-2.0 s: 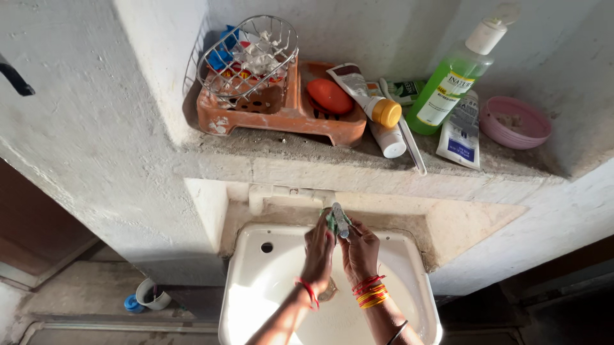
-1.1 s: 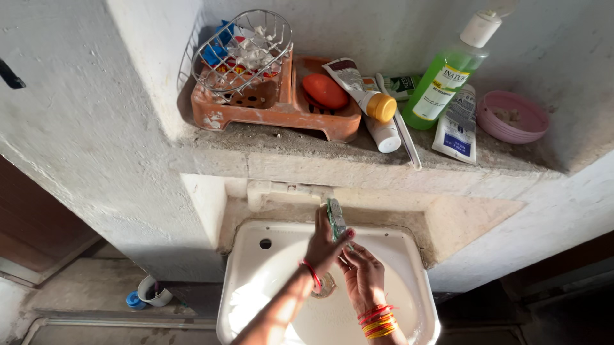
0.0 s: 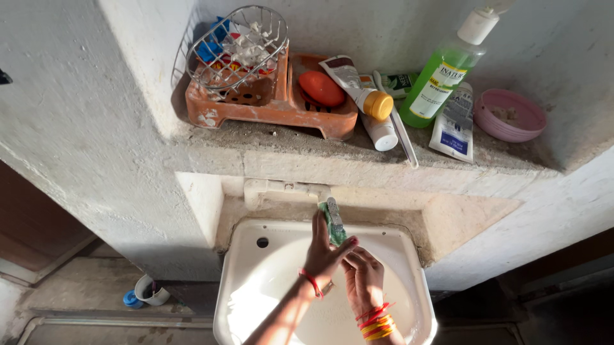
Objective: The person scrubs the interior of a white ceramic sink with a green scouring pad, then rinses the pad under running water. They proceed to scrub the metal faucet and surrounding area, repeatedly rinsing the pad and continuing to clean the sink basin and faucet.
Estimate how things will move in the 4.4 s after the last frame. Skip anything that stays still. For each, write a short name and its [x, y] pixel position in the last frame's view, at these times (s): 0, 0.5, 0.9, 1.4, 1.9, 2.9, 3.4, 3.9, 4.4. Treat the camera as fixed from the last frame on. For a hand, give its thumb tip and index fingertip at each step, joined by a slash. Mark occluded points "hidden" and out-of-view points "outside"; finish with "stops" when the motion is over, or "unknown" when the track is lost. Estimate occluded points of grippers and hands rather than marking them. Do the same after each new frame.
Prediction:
green scouring pad: [334, 228] [327, 233] [325, 237] [324, 232] [324, 231] [329, 233] [329, 234] [327, 232] [332, 246]
left hand: [357, 242]/[325, 204] [335, 247]/[324, 222] [302, 238]/[325, 236] [301, 232]/[324, 229] [299, 227]/[322, 225] [310, 229]/[324, 221] [314, 232]/[315, 214] [297, 230]/[316, 221] [322, 249]/[319, 234]
right hand: [347, 251]/[345, 244] [336, 251]/[334, 231] [345, 249]/[339, 238] [339, 236]/[337, 229] [342, 229]/[336, 221] [345, 237]/[345, 219] [335, 239]/[339, 224] [339, 242]/[334, 224] [343, 255]/[341, 244]

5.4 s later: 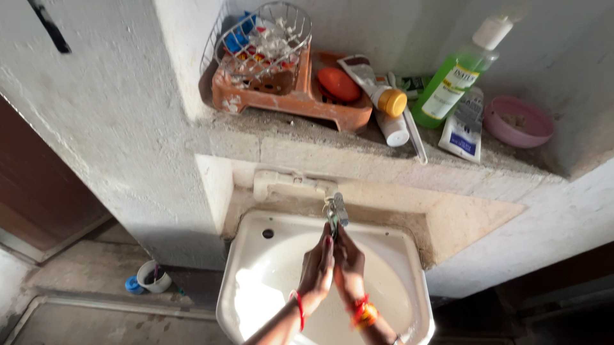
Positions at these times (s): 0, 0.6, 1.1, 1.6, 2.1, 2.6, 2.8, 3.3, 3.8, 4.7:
green scouring pad: [333, 225] [323, 255] [330, 240] [329, 229] [327, 233] [333, 239] [331, 232] [331, 228] [333, 225] [330, 221]
left hand: [329, 242]/[333, 229] [316, 245]/[322, 245] [317, 236]/[320, 234] [320, 233]/[339, 233] [309, 228]/[333, 225] [318, 235]/[323, 230] [319, 232]/[332, 224] [311, 221]/[327, 217] [317, 221]/[327, 209] [317, 221]/[329, 214]
right hand: [336, 257]/[339, 232] [328, 251]/[332, 241] [360, 243]/[354, 238] [340, 248]/[343, 227] [333, 247]/[330, 228] [354, 239]/[352, 229] [339, 246]/[340, 224] [337, 243]/[341, 228] [349, 229]/[347, 211] [351, 237]/[346, 216]

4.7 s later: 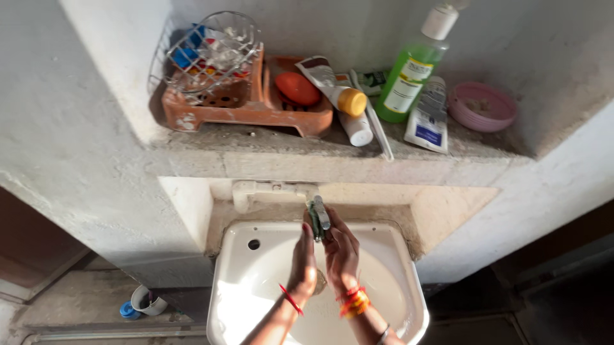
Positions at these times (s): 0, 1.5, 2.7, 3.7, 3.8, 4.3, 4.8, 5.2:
left hand: [301, 223]/[314, 215] [304, 228]/[311, 213] [308, 225]/[318, 220] [288, 220]/[311, 216] [288, 219]/[315, 216] [283, 220]/[312, 219] stops
right hand: [337, 236]/[331, 214] [340, 230]/[329, 214] [344, 222]/[331, 213] [334, 228]/[331, 214] [340, 225]/[338, 210] [410, 295]/[404, 287] [420, 306]/[413, 298] [389, 302]/[382, 296]

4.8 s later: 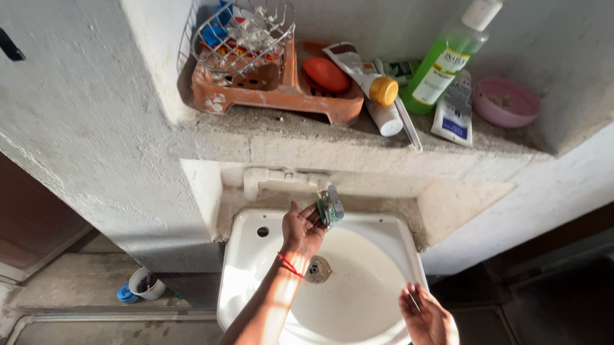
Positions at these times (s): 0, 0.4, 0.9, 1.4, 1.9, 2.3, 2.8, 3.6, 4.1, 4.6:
green scouring pad: [328, 212] [330, 216] [330, 223] [318, 232] [320, 202] [317, 200] [335, 232] [323, 222] [324, 228] [329, 231]
left hand: [292, 207]/[324, 205] [294, 210]/[323, 212] [291, 212]/[320, 214] [319, 241]/[318, 240] [290, 255]/[295, 255] [275, 261]/[283, 262] [293, 264]/[301, 268] [310, 267]/[322, 272] [306, 273]/[319, 279] [303, 274]/[315, 280]
right hand: [423, 295]/[416, 287] [396, 291]/[389, 284] [356, 249]/[351, 242] [330, 220]/[314, 217] [327, 205]/[317, 200] [335, 210]/[326, 202] [348, 219]/[336, 208] [328, 212]/[317, 216] [321, 212]/[320, 225] [321, 215]/[321, 222]

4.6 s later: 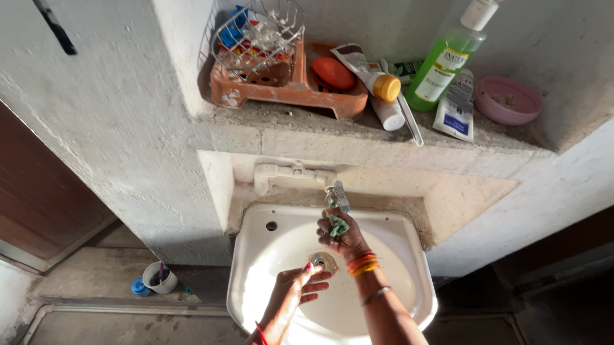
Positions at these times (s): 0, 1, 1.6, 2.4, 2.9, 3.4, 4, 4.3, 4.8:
green scouring pad: [337, 226] [333, 233] [332, 235] [339, 222] [341, 228] [333, 230] [354, 209] [350, 223] [361, 220]
left hand: [311, 265]/[322, 272] [283, 279]/[299, 287] [285, 277]/[302, 282] [283, 284]/[297, 285] [290, 280]/[306, 280] [289, 279]/[304, 281] [306, 277]/[319, 281] [303, 278]/[318, 281] [370, 193]/[363, 177]
right hand: [329, 210]/[329, 217] [324, 218]/[327, 225] [321, 220]/[328, 228] [352, 207]/[328, 207] [344, 223]/[333, 219] [340, 227]/[332, 225] [347, 195]/[342, 198] [348, 202]/[338, 205] [367, 210]/[361, 204]

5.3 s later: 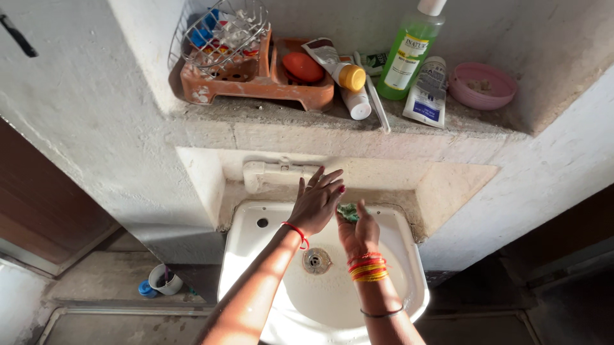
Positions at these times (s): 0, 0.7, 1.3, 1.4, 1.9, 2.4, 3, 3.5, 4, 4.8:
green scouring pad: [348, 213] [348, 196] [348, 182] [347, 179] [326, 188] [321, 186] [512, 94] [470, 111] stops
white toothbrush: [373, 94] [373, 94] [373, 94] [373, 94] [373, 94] [373, 94] [373, 94] [377, 102] [441, 181] [332, 222]
left hand: [342, 189]/[344, 183] [356, 187]/[341, 162] [353, 187]/[343, 161] [352, 185]/[341, 158] [331, 199]/[319, 176] [328, 198]/[325, 184] [326, 200]/[316, 182] [328, 197]/[319, 177] [324, 197]/[334, 199] [329, 196]/[318, 183]
right hand: [362, 205]/[353, 201] [342, 200]/[335, 196] [338, 198]/[333, 193] [347, 192]/[340, 187] [329, 196]/[326, 186] [332, 187]/[323, 182] [514, 122]/[512, 106] [370, 122]/[383, 115] [427, 253]/[436, 224] [336, 236]/[332, 225]

